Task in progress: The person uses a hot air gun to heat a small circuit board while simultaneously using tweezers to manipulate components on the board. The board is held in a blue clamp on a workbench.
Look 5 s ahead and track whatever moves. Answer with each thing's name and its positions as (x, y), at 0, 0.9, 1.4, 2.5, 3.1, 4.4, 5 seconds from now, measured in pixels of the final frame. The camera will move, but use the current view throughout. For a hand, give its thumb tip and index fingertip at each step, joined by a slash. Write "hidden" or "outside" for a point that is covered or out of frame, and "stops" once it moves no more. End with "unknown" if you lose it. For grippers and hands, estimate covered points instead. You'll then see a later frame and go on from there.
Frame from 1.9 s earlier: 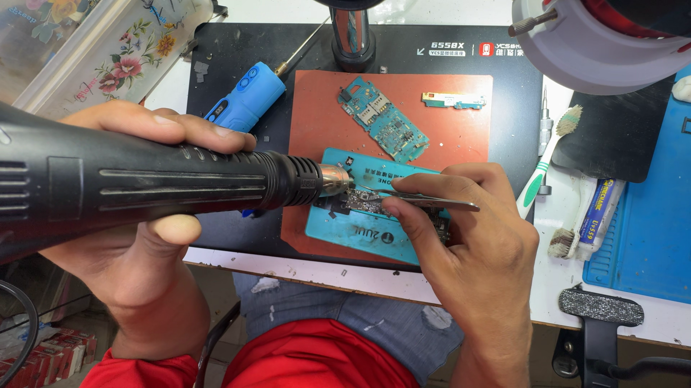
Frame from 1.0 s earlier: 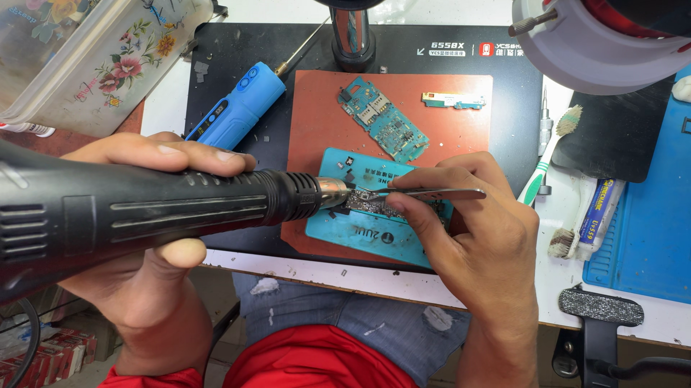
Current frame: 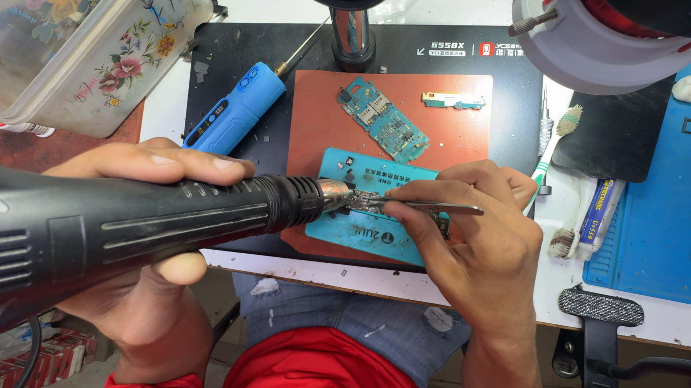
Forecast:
black hot air gun: (162, 219) (162, 216) (148, 220) (147, 218) (139, 214) (155, 209) (151, 210)
metal tweezers: (423, 204) (409, 204) (411, 218) (408, 211) (411, 204) stops
left hand: (206, 261)/(174, 168) (205, 263)/(177, 170) (187, 259)/(163, 174) (181, 262)/(158, 172) (180, 261)/(157, 173) (192, 248)/(164, 167) (187, 247)/(160, 164)

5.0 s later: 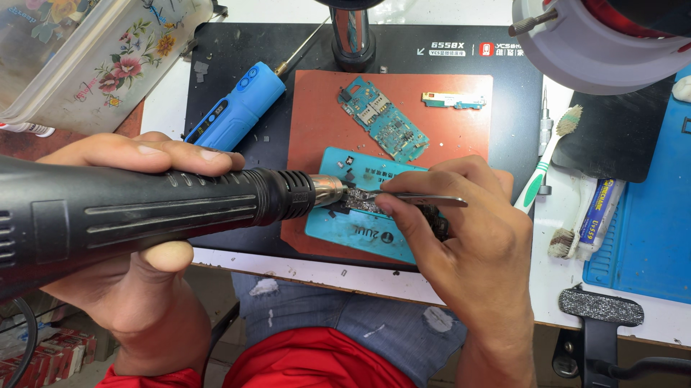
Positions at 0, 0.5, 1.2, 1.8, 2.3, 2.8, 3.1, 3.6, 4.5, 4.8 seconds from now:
black hot air gun: (149, 208) (148, 208) (144, 214) (138, 219) (139, 219) (145, 224) (151, 228) (167, 226) (139, 223) (132, 222)
metal tweezers: (412, 198) (410, 195) (403, 223) (405, 216) (403, 220) (394, 237) (389, 240) (401, 239) (427, 216) (421, 218)
left hand: (185, 246)/(158, 162) (189, 250)/(159, 172) (186, 259)/(160, 166) (182, 261)/(157, 171) (180, 259)/(159, 173) (188, 266)/(164, 178) (203, 265)/(173, 180) (229, 262)/(187, 189) (183, 264)/(157, 178) (172, 259)/(145, 175)
right hand: (381, 199)/(395, 186) (386, 194)/(395, 180) (371, 218)/(386, 209) (373, 213)/(387, 198) (374, 213)/(385, 203) (371, 222)/(382, 217) (367, 227)/(381, 217) (378, 225)/(396, 215) (396, 204)/(410, 197) (393, 202)/(408, 197)

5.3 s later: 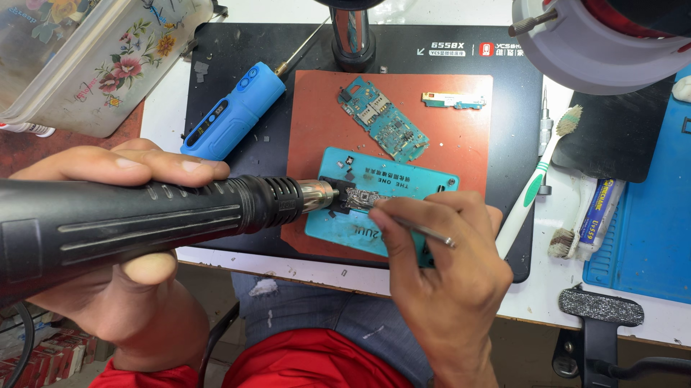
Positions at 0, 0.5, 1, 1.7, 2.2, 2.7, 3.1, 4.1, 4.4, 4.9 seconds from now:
black hot air gun: (130, 221) (166, 229) (187, 239) (190, 240) (190, 243) (187, 244) (179, 236) (176, 237) (178, 234) (170, 228)
metal tweezers: (406, 223) (464, 232) (442, 243) (441, 252) (422, 254) (409, 254) (383, 214) (411, 241) (395, 276) (391, 278)
left hand: (172, 260)/(147, 174) (204, 280)/(184, 180) (235, 296)/(210, 185) (235, 298)/(212, 194) (235, 298)/(215, 198) (225, 303)/(212, 195) (218, 294)/(201, 188) (218, 293)/(196, 186) (218, 290)/(201, 183) (206, 279)/(194, 173)
right hand: (373, 212)/(387, 205) (436, 222)/(450, 213) (411, 235)/(429, 217) (411, 229)/(432, 218) (400, 241)/(416, 228) (387, 242)/(397, 222) (385, 226)/(384, 208) (394, 229)/(411, 216) (373, 263)/(402, 243) (375, 266)/(400, 250)

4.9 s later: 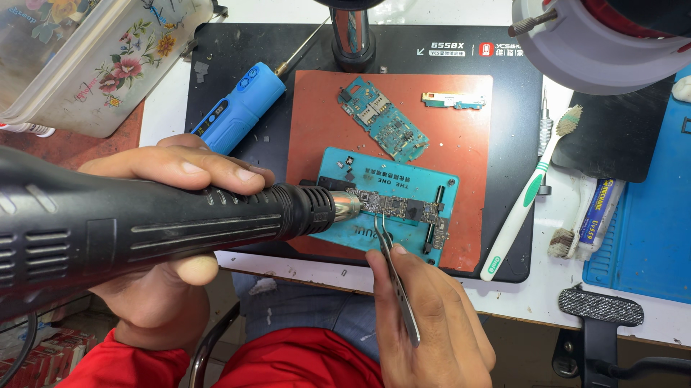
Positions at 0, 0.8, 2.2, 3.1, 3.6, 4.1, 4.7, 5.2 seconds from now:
black hot air gun: (175, 223) (177, 218) (180, 218) (185, 220) (188, 225) (192, 226) (186, 219) (178, 225)
metal tweezers: (394, 276) (392, 272) (403, 262) (375, 246) (373, 241) (373, 247) (390, 251) (407, 249)
left hand: (210, 274)/(199, 169) (213, 266)/(201, 165) (207, 261)/(207, 164) (209, 267)/(210, 166) (211, 275)/(212, 171) (221, 274)/(217, 174) (216, 266)/(210, 166) (208, 274)/(200, 177)
right hand: (378, 264)/(403, 248) (374, 263)/(398, 244) (386, 249)/(403, 232) (384, 246)/(381, 215) (383, 245)/(379, 211) (386, 243)/(379, 216) (374, 231)/(390, 222) (388, 235)/(405, 228)

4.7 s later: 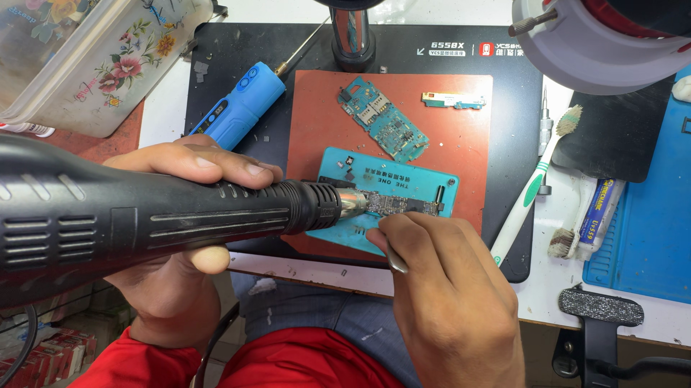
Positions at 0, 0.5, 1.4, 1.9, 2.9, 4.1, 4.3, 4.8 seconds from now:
black hot air gun: (188, 216) (180, 222) (204, 207) (206, 207) (198, 211) (197, 209) (198, 215) (202, 222)
metal tweezers: (391, 249) (408, 246) (415, 236) (415, 238) (415, 232) (429, 239) (432, 238) (437, 242)
left hand: (218, 263)/(211, 163) (209, 270)/(201, 174) (240, 260)/(230, 155) (248, 262)/(236, 157) (234, 266)/(219, 156) (231, 254)/(220, 158) (237, 267)/(225, 167) (239, 277)/(226, 169)
right hand: (375, 228)/(391, 220) (388, 233)/(406, 225) (395, 225)/(414, 213) (397, 224)/(413, 218) (396, 224)/(414, 215) (413, 235)/(427, 212) (413, 235)/(423, 215) (413, 238)/(427, 219)

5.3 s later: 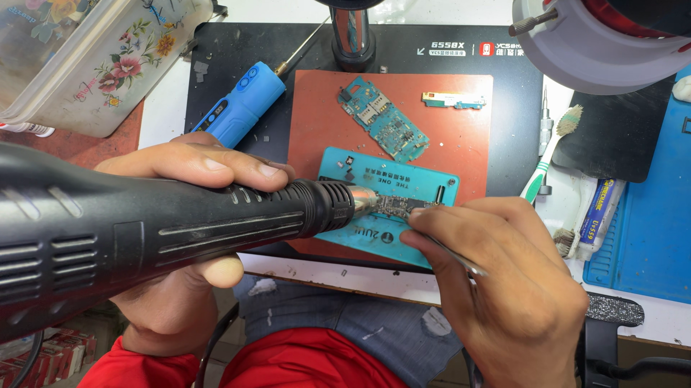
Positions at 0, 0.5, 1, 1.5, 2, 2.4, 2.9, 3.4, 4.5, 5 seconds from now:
black hot air gun: (198, 223) (192, 220) (187, 218) (170, 213) (171, 214) (164, 217) (156, 221) (151, 223) (156, 231) (183, 233)
metal tweezers: (436, 241) (432, 234) (424, 229) (427, 203) (431, 215) (415, 234) (396, 253) (398, 255) (406, 254) (428, 262)
left hand: (239, 286)/(225, 171) (238, 273)/(219, 167) (228, 266)/(205, 167) (216, 249)/(180, 153) (212, 248)/(182, 160) (203, 258)/(175, 162) (192, 271)/(170, 169) (184, 269)/(168, 169) (192, 280)/(172, 174) (218, 279)/(196, 167)
right hand: (411, 233)/(426, 212) (413, 222)/(424, 209) (410, 225)/(415, 215) (415, 199)/(416, 188) (404, 210)/(420, 197) (392, 221)/(404, 206) (377, 234)/(393, 221) (382, 234)/(398, 222) (395, 227)/(413, 220) (407, 234)/(428, 225)

